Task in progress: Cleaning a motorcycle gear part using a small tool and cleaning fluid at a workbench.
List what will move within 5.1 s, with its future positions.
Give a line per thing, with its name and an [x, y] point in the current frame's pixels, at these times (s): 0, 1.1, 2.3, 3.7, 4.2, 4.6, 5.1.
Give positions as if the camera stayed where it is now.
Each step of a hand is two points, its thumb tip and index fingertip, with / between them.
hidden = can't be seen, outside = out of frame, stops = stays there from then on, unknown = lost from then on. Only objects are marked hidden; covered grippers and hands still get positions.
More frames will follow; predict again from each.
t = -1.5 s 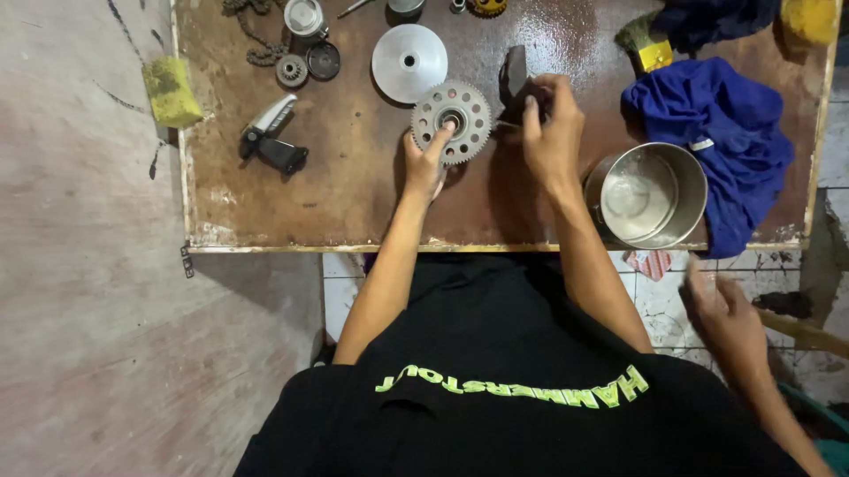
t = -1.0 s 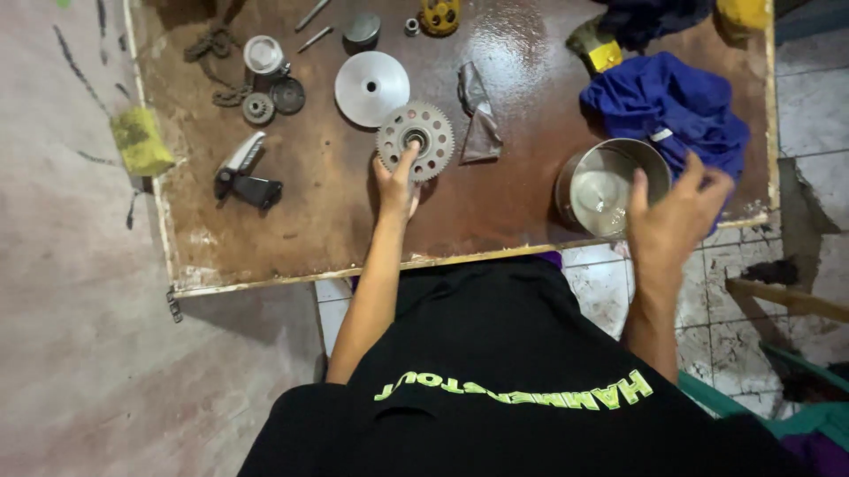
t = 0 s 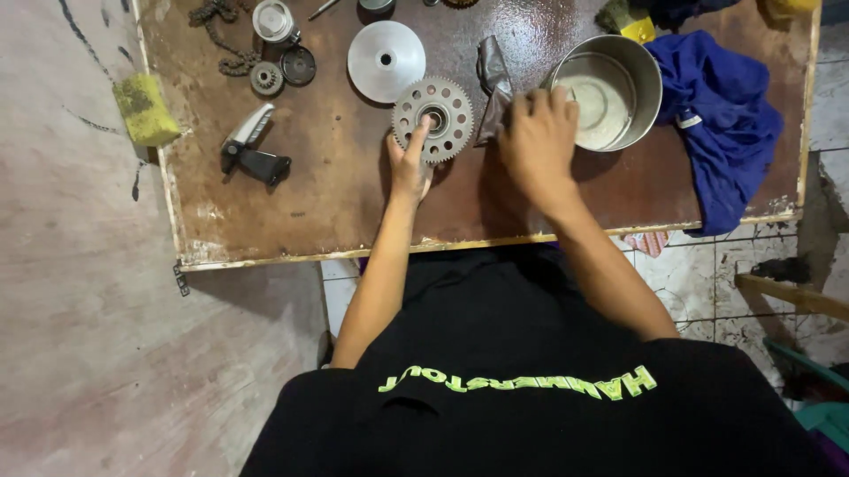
large perforated metal gear: [432, 119] [434, 116] [416, 116] [421, 107] [442, 94] [437, 95] [439, 100]
small folded sandpaper piece: [492, 119] [582, 105] hidden [421, 67] [419, 101] [418, 125] [427, 125]
left hand: [424, 121]/[425, 105] [421, 116]/[425, 101] [389, 111]/[429, 65] [386, 110]/[406, 75] [355, 103]/[403, 78] [365, 112]/[412, 99] [411, 94]/[436, 88]
right hand: [500, 130]/[521, 99] [597, 111]/[598, 91] [440, 105]/[415, 75] [455, 93]/[423, 63] [411, 160]/[400, 118] [422, 149]/[416, 111] [447, 129]/[438, 110]

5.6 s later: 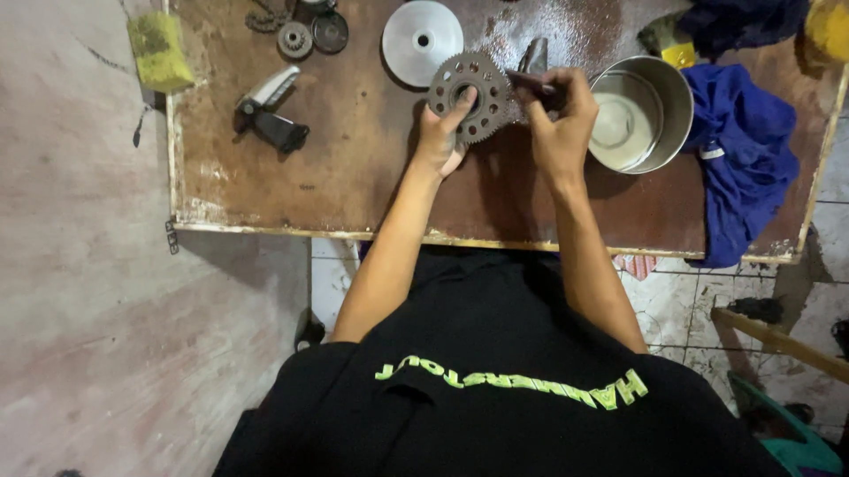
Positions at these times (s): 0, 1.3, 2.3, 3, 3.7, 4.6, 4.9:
left hand: [473, 95]/[472, 81] [458, 86]/[447, 66] [456, 84]/[442, 67] [460, 82]/[443, 66] [461, 87]/[443, 69] stops
right hand: [527, 94]/[541, 80] [544, 73]/[535, 68] [531, 83]/[523, 70] [535, 87]/[534, 70] [535, 98]/[536, 78] [533, 83]/[533, 73] [530, 79]/[528, 70]

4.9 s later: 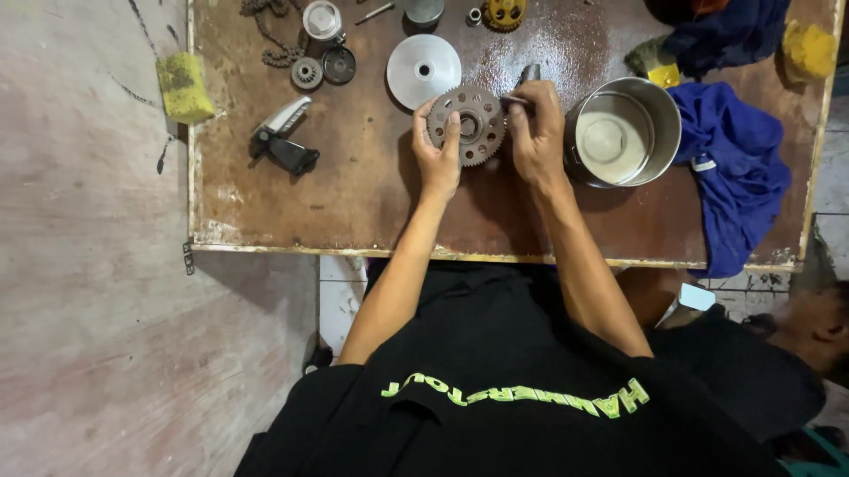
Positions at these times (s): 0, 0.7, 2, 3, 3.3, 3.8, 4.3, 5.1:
right hand: [518, 103]/[516, 95] [516, 110]/[513, 104] [522, 120]/[517, 103] [520, 116]/[514, 101] [514, 115]/[514, 103] [518, 111]/[512, 104] [517, 118]/[512, 106] [517, 121]/[514, 110]

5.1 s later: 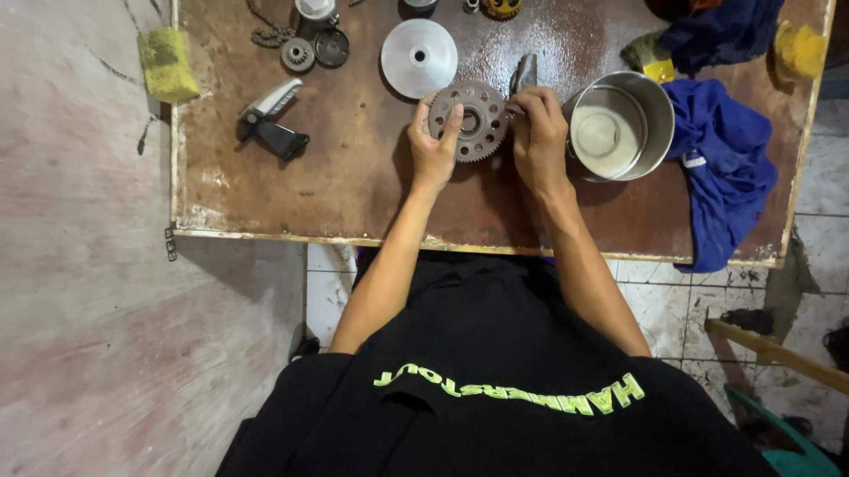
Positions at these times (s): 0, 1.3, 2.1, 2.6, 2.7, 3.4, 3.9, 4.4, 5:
right hand: [517, 112]/[514, 101] [523, 103]/[517, 91] [520, 101]/[515, 89] [516, 103]/[515, 88] [522, 106]/[516, 89] [526, 107]/[513, 88] [524, 109]/[508, 93] [530, 106]/[522, 90] [536, 101]/[523, 92]

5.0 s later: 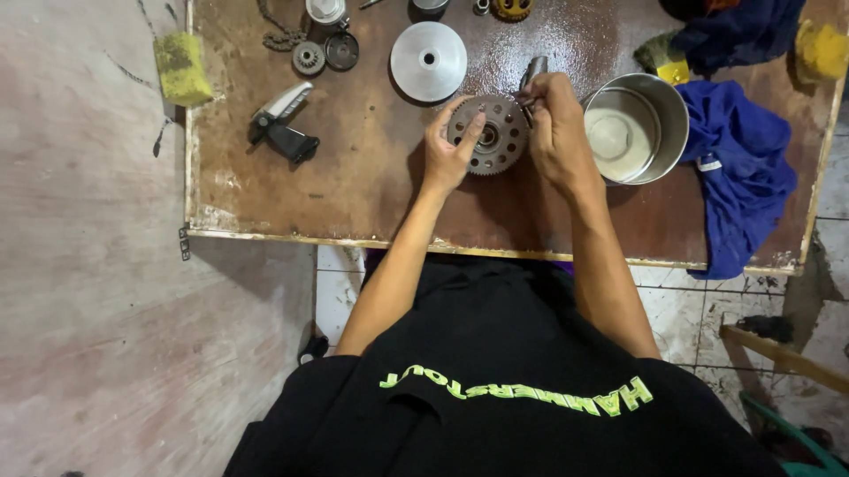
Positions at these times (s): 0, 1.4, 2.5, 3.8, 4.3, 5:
large perforated metal gear: [487, 134] [475, 114] [489, 122] [472, 116] stops
small folded sandpaper piece: [525, 106] [524, 117] [525, 108] [536, 121] [532, 132] [522, 130]
left hand: [483, 118]/[475, 100] [479, 137]/[476, 102] [461, 118]/[475, 106] [478, 128]/[472, 100] stops
right hand: [548, 104]/[535, 95] [525, 127]/[530, 113] [548, 123]/[537, 96] [523, 128]/[535, 108] [523, 130]/[527, 125] [523, 135]/[520, 124]

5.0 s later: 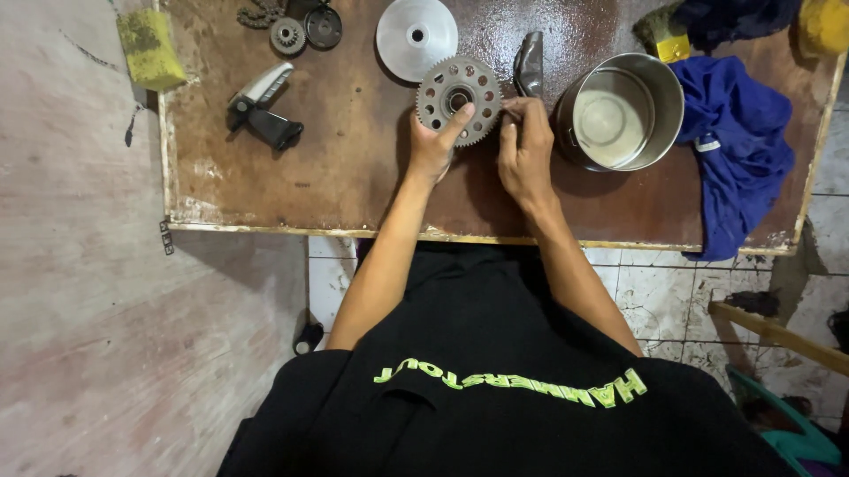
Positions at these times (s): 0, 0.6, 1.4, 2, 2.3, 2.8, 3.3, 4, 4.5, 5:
small folded sandpaper piece: [512, 113] [516, 99] [505, 99] [506, 95] [507, 97] [507, 97] [506, 96] [509, 104] [506, 100] [506, 96]

